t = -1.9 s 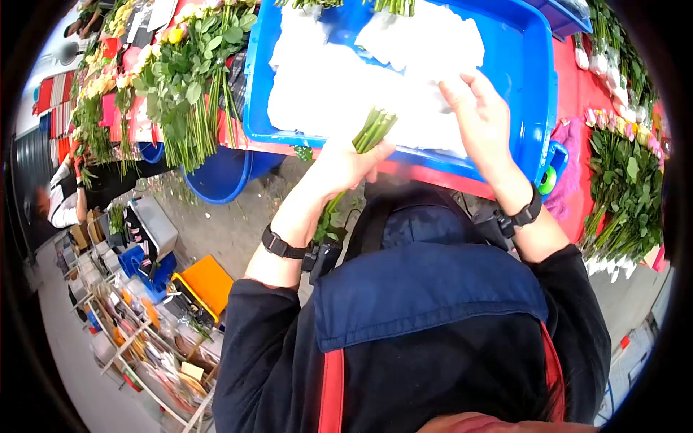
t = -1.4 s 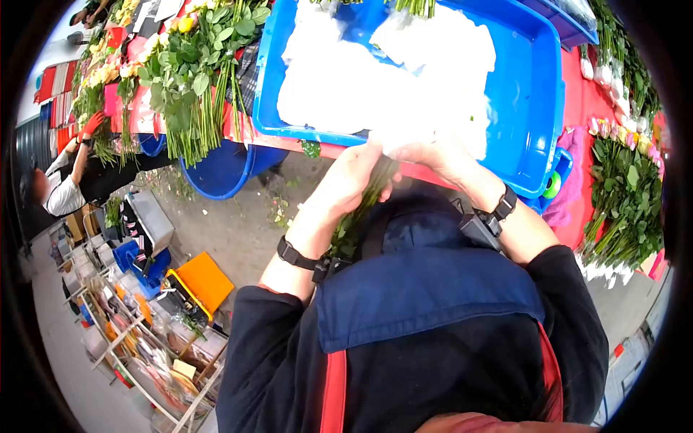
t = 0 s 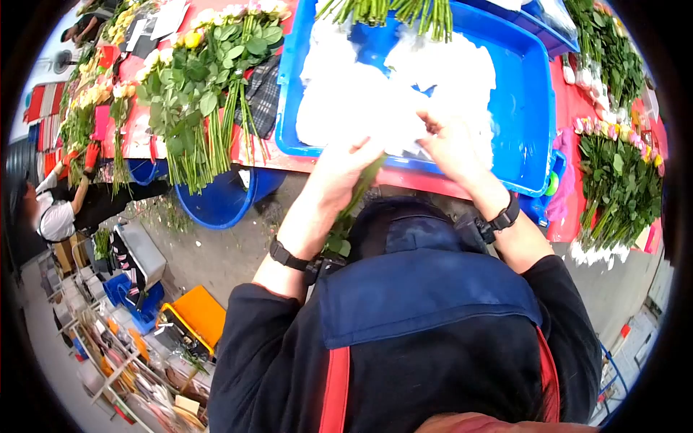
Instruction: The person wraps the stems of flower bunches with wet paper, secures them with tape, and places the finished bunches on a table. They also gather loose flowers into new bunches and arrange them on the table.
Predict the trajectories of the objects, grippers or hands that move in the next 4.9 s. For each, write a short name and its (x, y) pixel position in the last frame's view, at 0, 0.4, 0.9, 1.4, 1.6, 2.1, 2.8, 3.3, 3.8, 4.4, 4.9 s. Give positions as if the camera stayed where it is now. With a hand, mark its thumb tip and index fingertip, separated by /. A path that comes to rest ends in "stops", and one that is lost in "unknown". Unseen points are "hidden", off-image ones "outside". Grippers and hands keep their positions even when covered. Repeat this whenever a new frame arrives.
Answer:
bunch of pink and cream roses: (344, 216) (319, 218) (272, 224) (292, 212) (299, 213) (357, 222) (461, 256) (512, 289) (477, 271) (517, 310) (565, 280)
white wet paper sheet: (384, 132) (344, 123) (342, 142) (301, 105) (302, 93) (407, 130) (533, 238) (565, 273) (540, 224) (551, 281) (586, 271)
small clear plastic bag: (398, 135) (364, 134) (344, 147) (299, 119) (300, 115) (397, 148) (527, 241) (560, 274) (535, 227) (547, 283) (584, 271)
strip of clear tape: hidden hidden hidden hidden hidden hidden (546, 219) (551, 253) (543, 269) (546, 253) hidden
left hand: (384, 141)/(390, 146) (342, 134)/(348, 137) (345, 162)/(334, 151) (291, 120)/(304, 121) (299, 149)/(312, 140) (395, 189)/(396, 150) (510, 255)/(502, 245) (545, 289)/(537, 281) (518, 243)/(514, 238) (535, 303)/(528, 297) (564, 261)/(565, 260)
right hand: (411, 128)/(407, 122) (388, 136)/(392, 133) (346, 128)/(347, 128) (294, 197)/(302, 200) (305, 188)/(310, 193) (411, 178)/(411, 172) (548, 219)/(546, 218) (552, 258)/(561, 247) (539, 281)/(532, 285) (537, 270)/(534, 264) (575, 295)/(584, 290)

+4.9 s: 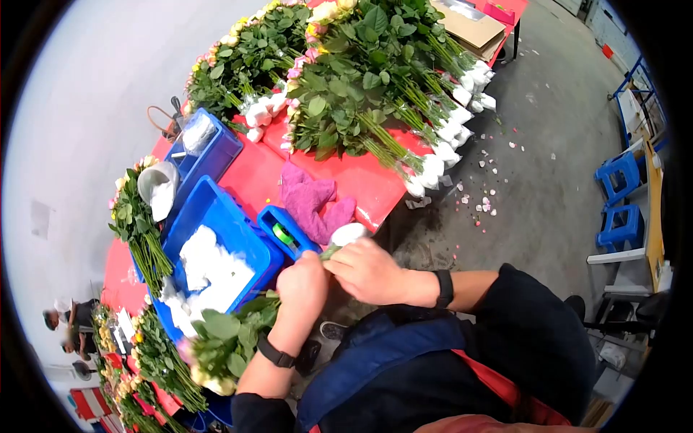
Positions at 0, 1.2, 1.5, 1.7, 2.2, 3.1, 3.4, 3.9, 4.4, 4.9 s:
bunch of pink and cream roses: (258, 312) (409, 104) (350, 123) hidden hidden hidden hidden hidden hidden hidden
bunch of pink, yellow and white roses: hidden (167, 366) (167, 366) (166, 366) (151, 362) (197, 409) (206, 396) (199, 377) (193, 356) (195, 361)
white wet paper sheet: (349, 234) (454, 147) hidden hidden hidden hidden hidden hidden hidden hidden
white wet paper sheet: hidden hidden hidden hidden hidden (186, 317) (186, 317) (184, 312) (189, 316) (191, 298)
small clear plastic bag: (344, 238) (448, 143) hidden hidden hidden hidden hidden hidden hidden hidden
left hand: (318, 267)/(310, 269) (233, 356)/(223, 352) (187, 373)/(188, 373) (173, 367)/(172, 370) (160, 363)/(164, 363) (220, 383)/(213, 373) (207, 369)/(210, 374) (195, 346)/(198, 348) (188, 325)/(189, 326) (190, 329)/(191, 331)
right hand: (341, 278)/(332, 266) (436, 89)/(448, 78) (373, 140)/(374, 119) (271, 225)/(263, 207) (194, 339)/(185, 335) (217, 377)/(218, 372) (192, 307)/(193, 305) (189, 291)/(191, 293) (200, 308)/(202, 306) (193, 261)/(191, 265)

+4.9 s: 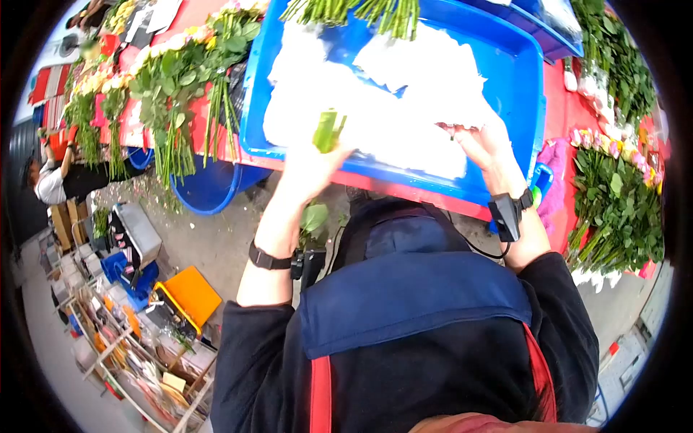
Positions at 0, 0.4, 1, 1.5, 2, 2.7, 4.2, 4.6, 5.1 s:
bunch of pink, yellow and white roses: (314, 208) (330, 221) (347, 207) (357, 188) (311, 186) (303, 208) (238, 225) (250, 238) (382, 278)
white wet paper sheet: (428, 135) (366, 126) (367, 117) (379, 96) (338, 81) (350, 126) (191, 173) (249, 153) (468, 227)
small clear plastic bag: hidden hidden hidden hidden hidden (364, 152) (232, 158) (283, 163) (449, 211)
left hand: (347, 146)/(339, 146) (381, 166)/(377, 157) (345, 133)/(361, 137) (353, 119)/(367, 128) (309, 99)/(336, 110) (335, 141)/(340, 145) (221, 154)/(237, 150) (278, 191)/(282, 164) (441, 245)/(437, 226)
right hand: (472, 97)/(453, 86) (367, 148)/(361, 116) (351, 135)/(340, 125) (348, 112)/(343, 120) outside/(486, 0) (361, 145)/(365, 144) (249, 218)/(252, 208) (291, 224)/(301, 200) (421, 247)/(421, 242)

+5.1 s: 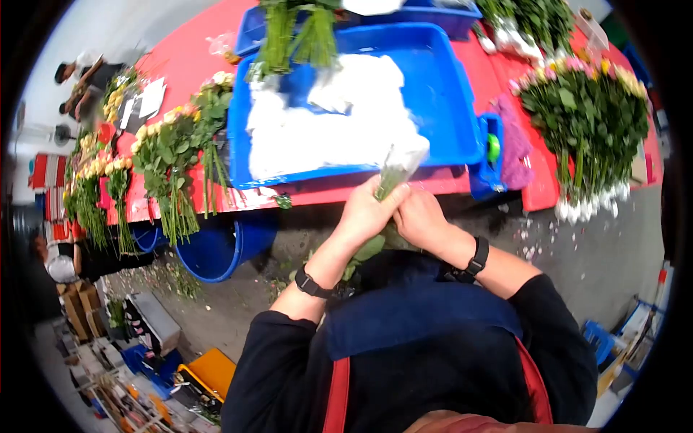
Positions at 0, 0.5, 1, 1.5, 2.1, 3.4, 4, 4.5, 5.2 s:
bunch of pink, yellow and white roses: (366, 240) (417, 249) (476, 257) (449, 257) (485, 278) (541, 138) (549, 143) (520, 127) (520, 127)
bunch of roses with a bright yellow bloom: (206, 146) (206, 146) (206, 146) (206, 146) (206, 146) (206, 146) (206, 146) (195, 159) (185, 165)
white wet paper sheet: (409, 152) (498, 207) (542, 220) (499, 186) (523, 237) hidden hidden hidden hidden
small clear plastic bag: (402, 162) (492, 211) (535, 225) (494, 191) (518, 240) hidden hidden hidden hidden
strip of clear tape: hidden (496, 182) (509, 209) (494, 214) (506, 215) hidden hidden hidden hidden
left hand: (405, 189)/(399, 181) (476, 230)/(465, 227) (524, 248)/(510, 246) (488, 212)/(472, 212) (510, 263)/(497, 259) (488, 222)/(496, 205) (208, 225)/(206, 224) (197, 196)/(197, 195) (163, 186)/(158, 188)
right hand: (394, 205)/(394, 203) (498, 182)/(498, 182) (516, 218)/(520, 202) (495, 242)/(494, 241) (513, 224)/(499, 215) (542, 195)/(549, 195) (523, 170)/(538, 157) (390, 163)/(391, 141) (367, 145)/(364, 122)

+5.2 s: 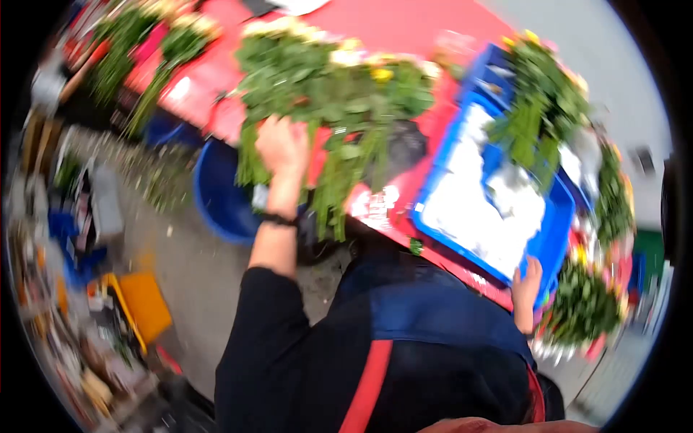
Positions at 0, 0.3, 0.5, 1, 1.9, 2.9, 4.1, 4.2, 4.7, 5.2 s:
bunch of roses with a bright yellow bloom: (349, 141) (349, 141) (347, 123) (396, 103) (440, 296) (494, 302) (486, 296) (492, 295) (508, 296) (514, 302)
white wet paper sheet: hidden hidden hidden (513, 255) (513, 255) (507, 253) (510, 253) (512, 255) (516, 261) (536, 264)
left hand: (302, 127)/(290, 123) (350, 162)/(326, 154) (348, 165)/(329, 158) (397, 152)/(396, 145) (477, 316)/(494, 296) (501, 274)/(492, 278) (503, 264)/(495, 261) (508, 265)/(500, 263) (519, 266)/(516, 261) (527, 272)/(518, 268)
right hand: (520, 271)/(530, 258) (517, 275)/(527, 265) (516, 276)/(525, 267) (477, 251)/(485, 229) (476, 292)/(478, 282) (506, 261)/(508, 254) (535, 242)/(531, 242) (536, 246)/(531, 246) (534, 260)/(530, 253) (558, 258)/(562, 244)

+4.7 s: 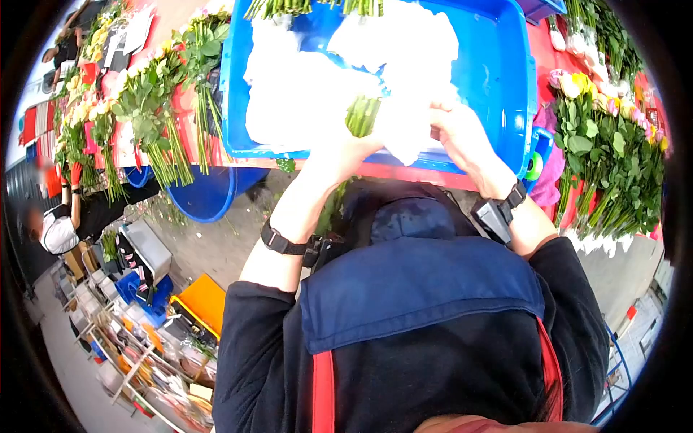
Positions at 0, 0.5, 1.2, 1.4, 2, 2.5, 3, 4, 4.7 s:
bunch of roses with a bright yellow bloom: (334, 198) (346, 204) (365, 197) (371, 194) (363, 196) (241, 198) (205, 197) (212, 193) (229, 201)
white wet paper sheet: (407, 124) (428, 117) (406, 105) (407, 104) (407, 96) (271, 104) (235, 111) (239, 96) (265, 91)
small clear plastic bag: hidden hidden hidden hidden hidden (286, 123) (251, 132) (220, 113) (248, 127)
left hand: (378, 135)/(374, 129) (402, 139)/(385, 137) (400, 135)/(406, 124) (388, 118)/(404, 123) (387, 117)/(405, 123) (252, 110)/(266, 120) (215, 129)/(229, 128) (214, 106)/(221, 106) (249, 147)/(253, 141)
right hand: (425, 111)/(416, 103) (459, 88)/(457, 58) (398, 124)/(380, 104) (389, 124)/(378, 103) (387, 105)/(379, 105) (293, 107)/(310, 101) (278, 124)/(288, 123) (217, 190)/(226, 182) (247, 134)/(257, 128)

